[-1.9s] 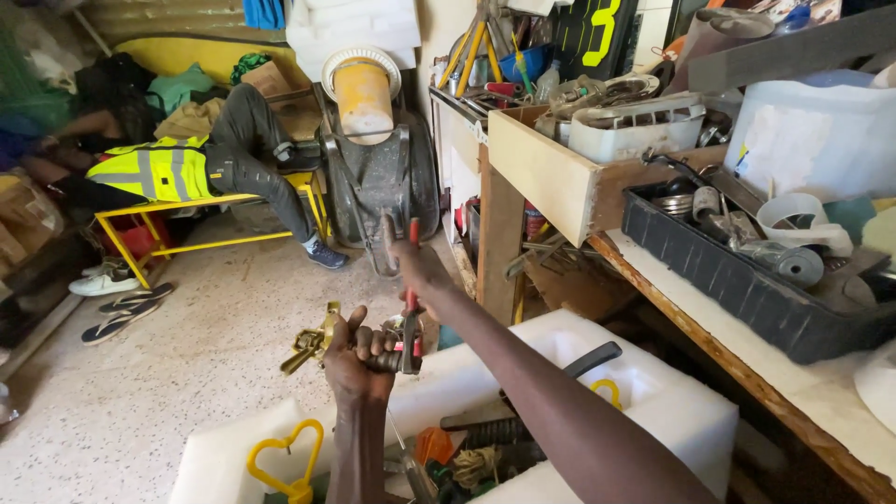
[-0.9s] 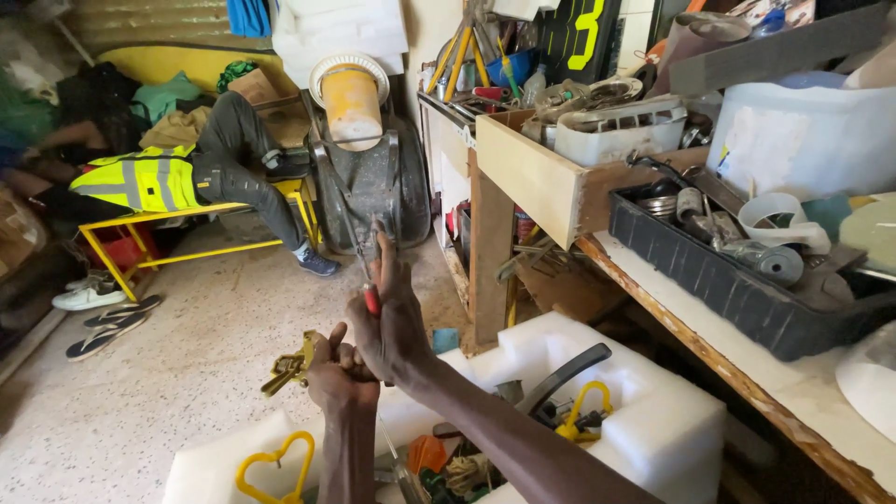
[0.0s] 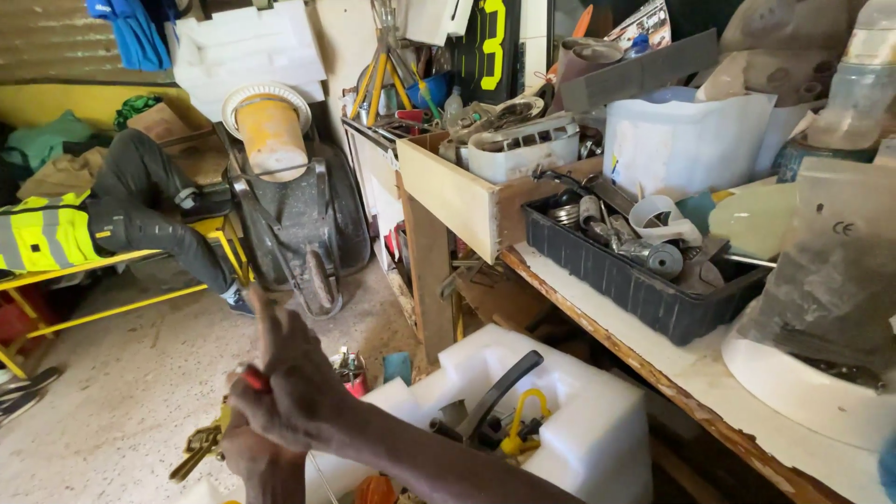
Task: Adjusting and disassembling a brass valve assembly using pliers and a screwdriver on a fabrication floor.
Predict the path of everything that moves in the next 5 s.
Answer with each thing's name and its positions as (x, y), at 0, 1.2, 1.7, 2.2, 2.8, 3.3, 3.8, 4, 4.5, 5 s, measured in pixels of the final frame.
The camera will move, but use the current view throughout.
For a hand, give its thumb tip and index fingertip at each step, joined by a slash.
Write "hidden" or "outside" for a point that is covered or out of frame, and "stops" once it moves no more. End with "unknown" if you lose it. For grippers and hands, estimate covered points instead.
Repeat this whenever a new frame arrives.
brass sprinkler valve assembly: (224, 437) (221, 430) (242, 412) (240, 408) (246, 408) (241, 415) (223, 414) (221, 414) (195, 448) (211, 472)
red-handled pliers: (258, 378) (260, 403) (328, 346) (333, 345) (336, 360) (331, 359) (326, 372) (325, 372) (296, 387) (285, 387)
left hand: (243, 390)/(257, 386) (244, 393)/(249, 389) (242, 376)/(265, 368) (239, 371)/(267, 364) (249, 370)/(280, 366) (242, 378)/(272, 370) (231, 379)/(265, 369) (227, 381)/(261, 370) (201, 413)/(238, 397) (214, 439)/(235, 423)
right hand: (231, 378)/(252, 291) (229, 397)/(247, 310) (310, 295)/(316, 306) (319, 291)/(323, 301) (320, 311)/(329, 316) (314, 316)/(317, 319) (317, 323)/(314, 329) (320, 323)/(312, 332) (281, 341)/(289, 344) (256, 386)/(257, 342)

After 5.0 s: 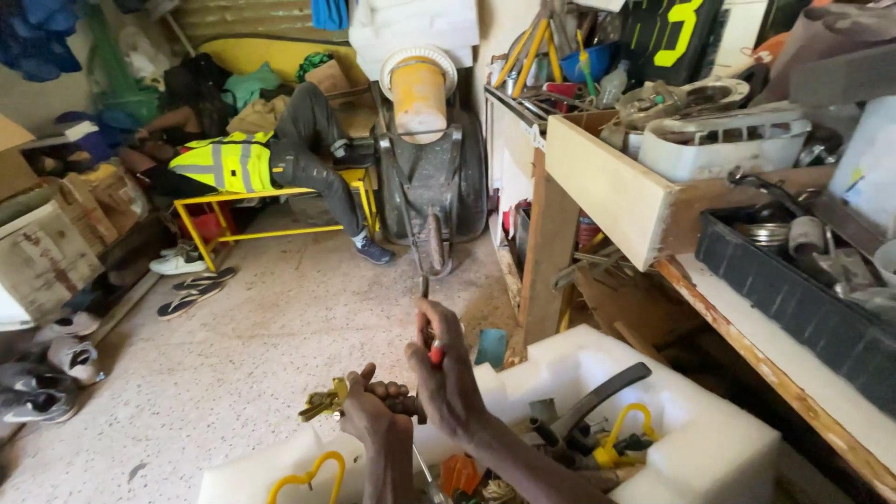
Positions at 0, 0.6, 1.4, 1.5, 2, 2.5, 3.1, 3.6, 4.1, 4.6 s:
brass sprinkler valve assembly: (350, 402) (348, 401) (346, 392) (346, 390) (339, 396) (344, 408) (353, 379) (352, 384) (351, 383) (357, 374)
red-handled pliers: (431, 353) (418, 349) (425, 351) (423, 345) (422, 344) (412, 353) (403, 310) (432, 339) (427, 342) (430, 332)
left hand: (356, 375)/(373, 367) (348, 374)/(369, 365) (350, 359)/(375, 357) (346, 363)/(370, 356) (334, 368)/(357, 358) (354, 384)/(370, 372) (341, 360)/(357, 356) (357, 360)/(369, 359) (346, 361)/(369, 354) (364, 349)/(380, 348)
right hand: (410, 347)/(412, 304) (403, 305)/(400, 312) (420, 304)/(411, 315) (415, 298)/(404, 308) (397, 314)/(399, 321) (394, 344)/(388, 329) (392, 312)/(389, 296) (414, 326)/(412, 318) (408, 340)/(406, 318) (415, 291)/(423, 306)

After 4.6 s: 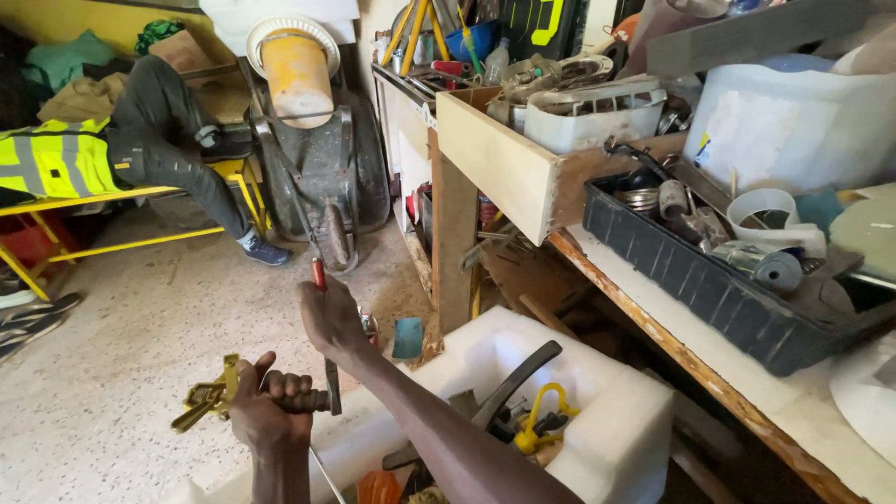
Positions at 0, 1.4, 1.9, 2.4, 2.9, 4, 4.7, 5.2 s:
brass sprinkler valve assembly: (244, 396) (245, 391) (197, 439) (202, 442) (237, 384) (252, 386) (260, 396) (232, 434)
red-handled pliers: (326, 333) (348, 369) (282, 347) (270, 355) (342, 367) (341, 323) (357, 339) (276, 379)
left hand: (250, 365)/(270, 361) (249, 353)/(286, 355) (203, 408)/(220, 395) (208, 405)/(227, 395) (243, 352)/(274, 351) (227, 353)/(260, 345) (233, 364)/(268, 355) (241, 387)/(254, 375)
right hand: (303, 289)/(315, 305) (350, 311)/(337, 328) (256, 342)/(254, 333) (249, 348)/(248, 326) (350, 312)/(343, 327) (325, 295)/(316, 283) (348, 291)/(339, 297) (265, 384)/(248, 352)

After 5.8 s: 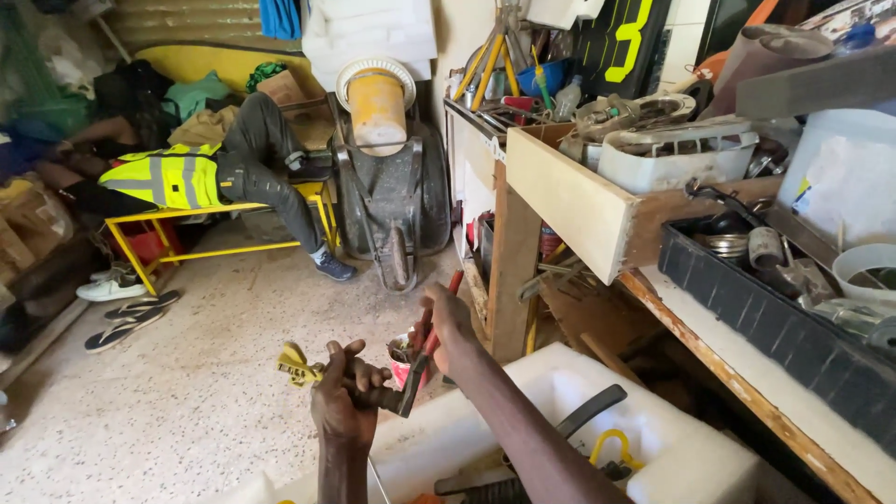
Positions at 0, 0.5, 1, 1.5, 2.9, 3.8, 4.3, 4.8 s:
brass sprinkler valve assembly: (333, 382) (303, 409) (303, 410) (308, 413) (314, 392) (321, 399) (292, 421) (308, 388)
red-handled pliers: (426, 347) (394, 356) (410, 346) (384, 342) (391, 341) (416, 328) (362, 375) (385, 318)
left hand: (332, 343)/(362, 344) (298, 383)/(314, 370) (292, 380)/(314, 371) (299, 382)/(321, 374) (311, 356)/(330, 350) (318, 366)/(337, 357) (335, 380)/(326, 384) (304, 353)/(328, 348)
right hand: (425, 298)/(422, 308) (384, 314)/(371, 302) (413, 289)/(390, 287) (357, 328)/(353, 300) (373, 288)/(387, 310) (400, 279)/(411, 306) (352, 386)/(333, 352) (368, 262)/(370, 286)

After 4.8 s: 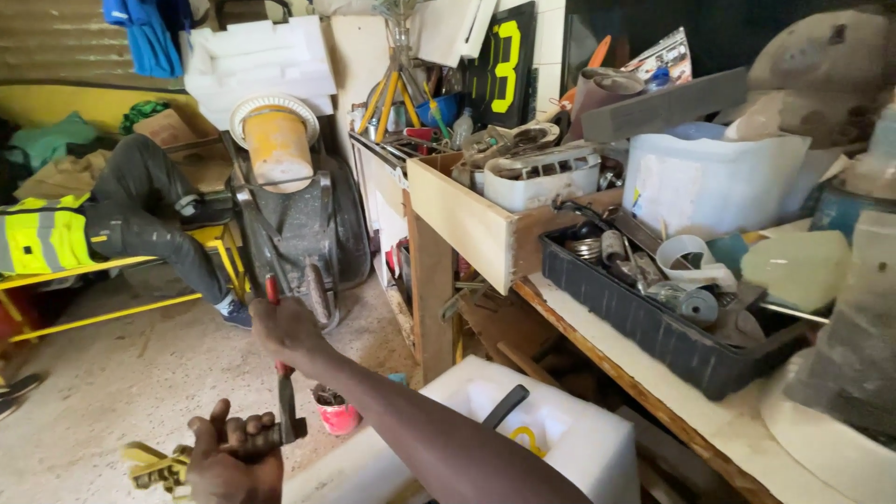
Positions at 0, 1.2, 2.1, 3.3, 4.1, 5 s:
brass sprinkler valve assembly: (202, 456) (172, 487) (192, 471) (198, 456) (174, 499) (189, 465)
red-handled pliers: (283, 364) (264, 377) (288, 367) (292, 378) (267, 393) (289, 390)
left hand: (194, 418)/(224, 407) (180, 450)/(199, 439) (186, 438)/(205, 424) (199, 420)/(219, 409) (183, 455)/(200, 438) (186, 423)/(209, 416)
right hand: (259, 308)/(263, 333) (237, 346)/(252, 383) (278, 311)/(274, 334) (274, 324)/(274, 347) (235, 382)/(244, 391) (270, 328)/(289, 348)

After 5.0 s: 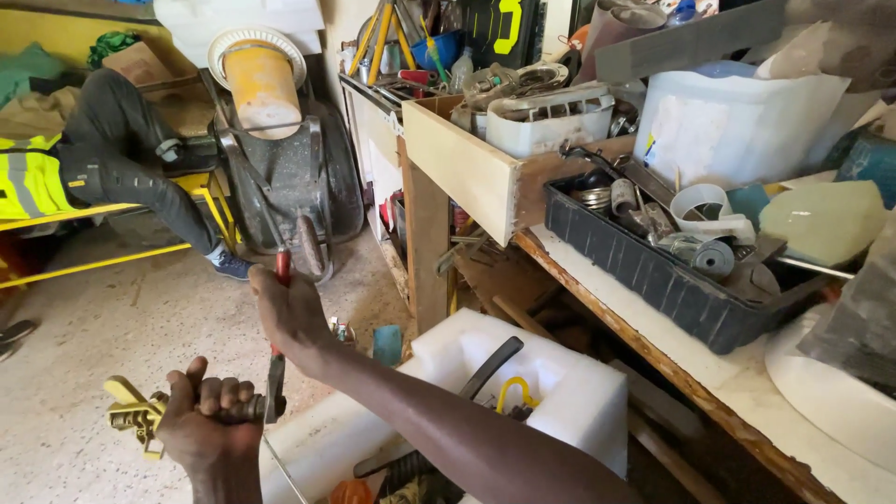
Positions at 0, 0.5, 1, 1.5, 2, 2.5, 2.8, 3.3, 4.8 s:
brass sprinkler valve assembly: (179, 414) (180, 442) (179, 449) (164, 463) (189, 430) (190, 418) (189, 441) (197, 428) (224, 401)
red-handled pliers: (279, 342) (284, 326) (234, 345) (227, 387) (273, 338) (301, 335) (276, 329) (269, 324) (310, 353)
left hand: (173, 373)/(197, 367) (179, 406)/(192, 393) (198, 403)/(210, 396) (186, 414)/(196, 408) (196, 397)/(213, 380) (190, 380)/(209, 370) (189, 403)/(203, 395) (196, 390)/(218, 378) (230, 358)/(259, 357)
right hand: (256, 278)/(277, 299) (253, 284)/(272, 305) (204, 337)/(220, 339) (208, 395)/(217, 401) (234, 289)/(241, 320) (290, 273)/(284, 306) (248, 302)/(269, 321) (244, 317)/(242, 308) (296, 301)/(297, 327)

